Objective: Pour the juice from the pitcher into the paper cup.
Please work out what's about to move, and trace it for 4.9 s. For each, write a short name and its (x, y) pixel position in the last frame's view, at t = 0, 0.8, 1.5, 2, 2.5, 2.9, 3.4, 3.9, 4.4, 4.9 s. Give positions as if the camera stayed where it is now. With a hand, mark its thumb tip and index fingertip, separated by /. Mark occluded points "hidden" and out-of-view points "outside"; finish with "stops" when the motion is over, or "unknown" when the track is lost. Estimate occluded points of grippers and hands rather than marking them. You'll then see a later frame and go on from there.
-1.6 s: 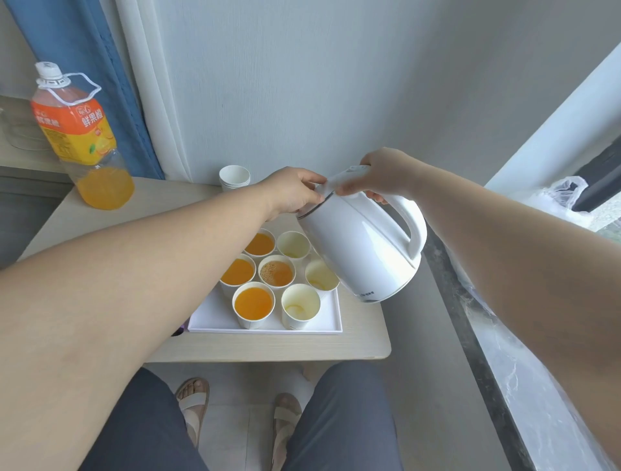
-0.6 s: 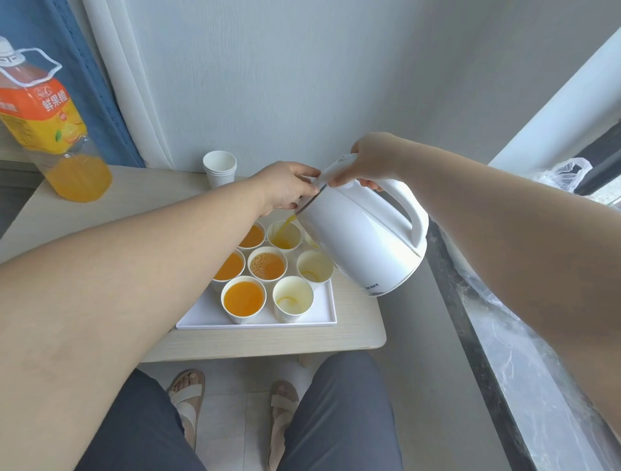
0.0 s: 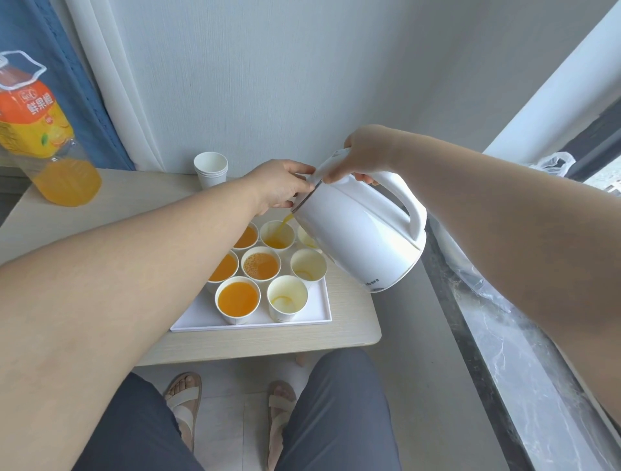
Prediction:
white electric kettle pitcher: (359, 227) (362, 222) (364, 220) (367, 216) (366, 214) (368, 213) (369, 212) (368, 211) stops
left hand: (314, 189)/(317, 172) (315, 184)/(318, 167) (314, 181)/(318, 166) (317, 177)/(320, 161) (315, 174)/(319, 158) (315, 170)/(319, 155) stops
right hand: (325, 179)/(351, 178) (327, 172)/(351, 170) (325, 170)/(351, 168) (330, 166)/(355, 164) (327, 163)/(356, 160) (325, 159)/(349, 154) (326, 159)/(353, 156) (325, 160)/(350, 157) (321, 160)/(348, 156) (320, 157)/(346, 154)

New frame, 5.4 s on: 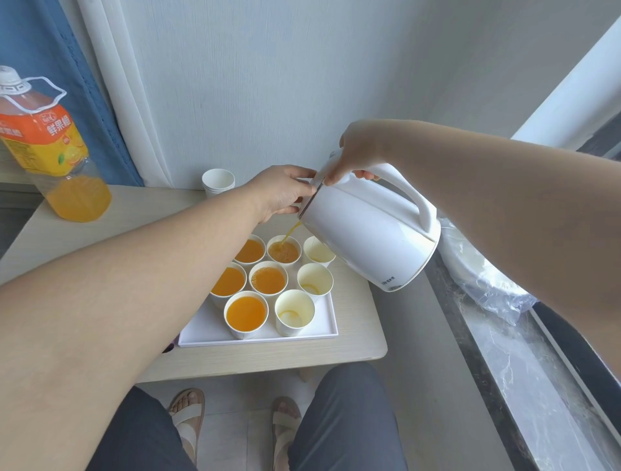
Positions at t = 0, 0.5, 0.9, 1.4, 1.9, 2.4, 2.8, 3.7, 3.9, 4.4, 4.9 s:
white electric kettle pitcher: (370, 226) (346, 240) (351, 238) (385, 245) (388, 248) (393, 248) (399, 246) (408, 243) (408, 241) (408, 240) (408, 236)
left hand: (316, 193)/(319, 177) (306, 202)/(307, 186) (318, 192)/(317, 176) (345, 208)/(347, 192) (343, 216)/(348, 204) (345, 217)/(352, 204) (350, 213)/(355, 200) (356, 211)/(359, 196) (355, 210)/(359, 195) stops
right hand: (326, 181)/(351, 176) (316, 196)/(340, 197) (331, 191)/(354, 185) (354, 203)/(382, 198) (352, 210)/(374, 206) (354, 211)/(378, 205) (358, 206)/(382, 201) (363, 202)/(393, 198) (363, 200)/(390, 198) (363, 197)/(390, 194) (361, 196)/(390, 192)

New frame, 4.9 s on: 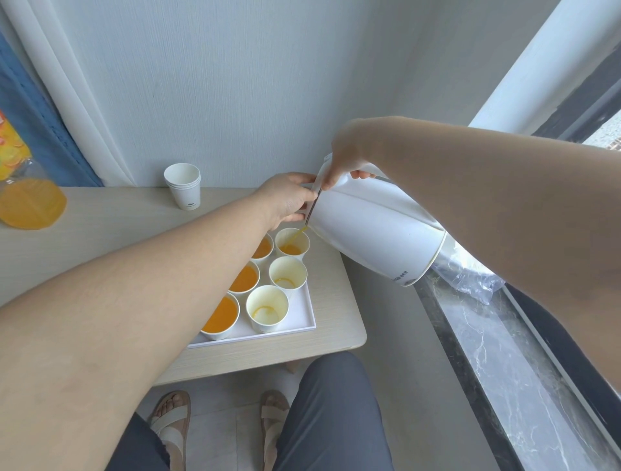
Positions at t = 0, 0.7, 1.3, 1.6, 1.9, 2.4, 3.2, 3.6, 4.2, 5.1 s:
white electric kettle pitcher: (376, 223) (378, 220) (377, 217) (375, 216) (375, 215) (376, 211) (368, 208) (364, 207) (363, 208) (355, 206)
left hand: (316, 199)/(321, 182) (316, 196)/(322, 180) (315, 195)/(319, 179) (313, 194)/(317, 179) (313, 194)/(319, 177) (312, 192)/(316, 175) (307, 191)/(309, 175) (305, 190)/(306, 175) (306, 193)/(306, 179) (298, 199)/(300, 183)
right hand: (324, 184)/(354, 178) (320, 182)/(350, 175) (320, 181)/(349, 170) (317, 182)/(347, 172) (316, 182)/(346, 172) (319, 180)/(348, 166) (310, 180)/(336, 165) (306, 181)/(328, 164) (304, 184)/(324, 165) (295, 191)/(311, 170)

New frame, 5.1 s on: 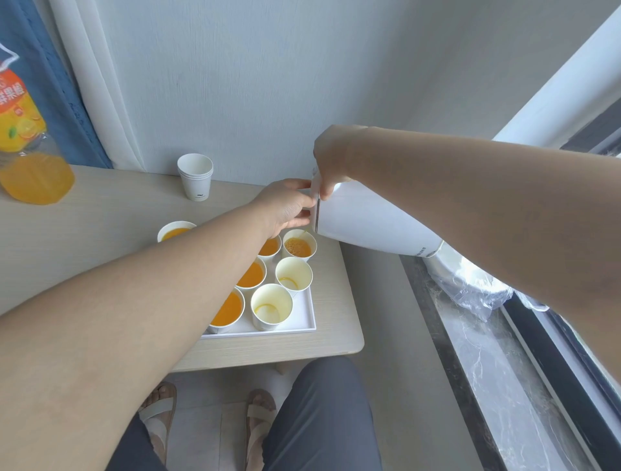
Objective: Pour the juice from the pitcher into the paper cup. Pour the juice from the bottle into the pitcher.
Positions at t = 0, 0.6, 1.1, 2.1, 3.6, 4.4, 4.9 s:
white electric kettle pitcher: (374, 214) (369, 215) (358, 222) (339, 239) (15, 300) (47, 282) (43, 279)
left hand: (317, 201)/(319, 185) (311, 207)/(313, 189) (299, 215)/(303, 195) (301, 196)/(302, 180) outside outside outside
right hand: (317, 193)/(336, 174) (311, 193)/(318, 169) (298, 204)/(308, 182) (326, 196)/(350, 200) (56, 222)/(74, 237) (60, 227)/(55, 245) (51, 227)/(42, 250)

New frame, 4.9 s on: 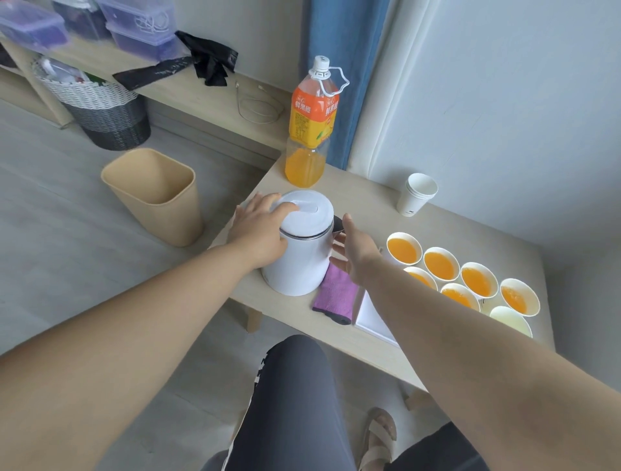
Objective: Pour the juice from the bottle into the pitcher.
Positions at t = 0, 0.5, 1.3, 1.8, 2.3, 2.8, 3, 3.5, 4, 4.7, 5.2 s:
white electric kettle pitcher: (298, 245) (293, 246) (311, 258) stops
large orange juice bottle: (312, 127) (312, 127) (312, 133) (319, 149) (347, 187) (350, 196) stops
white bottle cap: (321, 63) (321, 63) (320, 64) (330, 80) (344, 97) (359, 116) (366, 124) hidden hidden hidden (372, 128)
left hand: (277, 233)/(294, 200) (246, 204)/(270, 191) (329, 104)/(296, 70) (335, 130)/(315, 102) (369, 175)/(339, 136) (373, 179)/(346, 150) (372, 181)/(343, 148) stops
right hand: (343, 215)/(326, 228) (350, 212)/(333, 230) (315, 62)/(321, 46) (322, 80)/(330, 75) (351, 105)/(376, 113) (356, 120)/(377, 133) (356, 127)/(372, 126) (351, 111)/(386, 124) (365, 131)/(370, 125) (375, 119)/(376, 128) (381, 138)/(354, 118)

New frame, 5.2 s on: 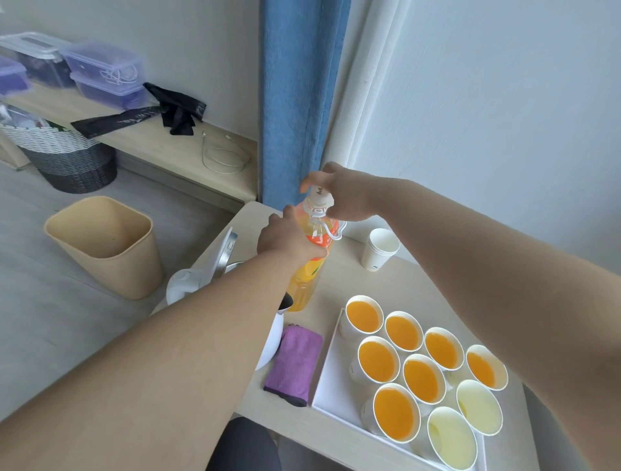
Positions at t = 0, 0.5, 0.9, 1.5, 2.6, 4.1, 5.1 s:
large orange juice bottle: (309, 256) (309, 255) (309, 254) (332, 231) (368, 470) (420, 459) (366, 369)
white bottle cap: (319, 196) (316, 194) (369, 205) (399, 222) outside hidden outside
left hand: (325, 249)/(291, 209) (324, 249)/(292, 208) (335, 249)/(291, 214) (358, 231)/(319, 179) (400, 467)/(359, 369) (437, 441)/(398, 333) (337, 343)/(266, 294)
right hand: (328, 208)/(300, 186) (309, 200)/(313, 186) (359, 207)/(359, 203) (390, 217)/(380, 217) outside outside/(425, 389) (351, 417)/(355, 322)

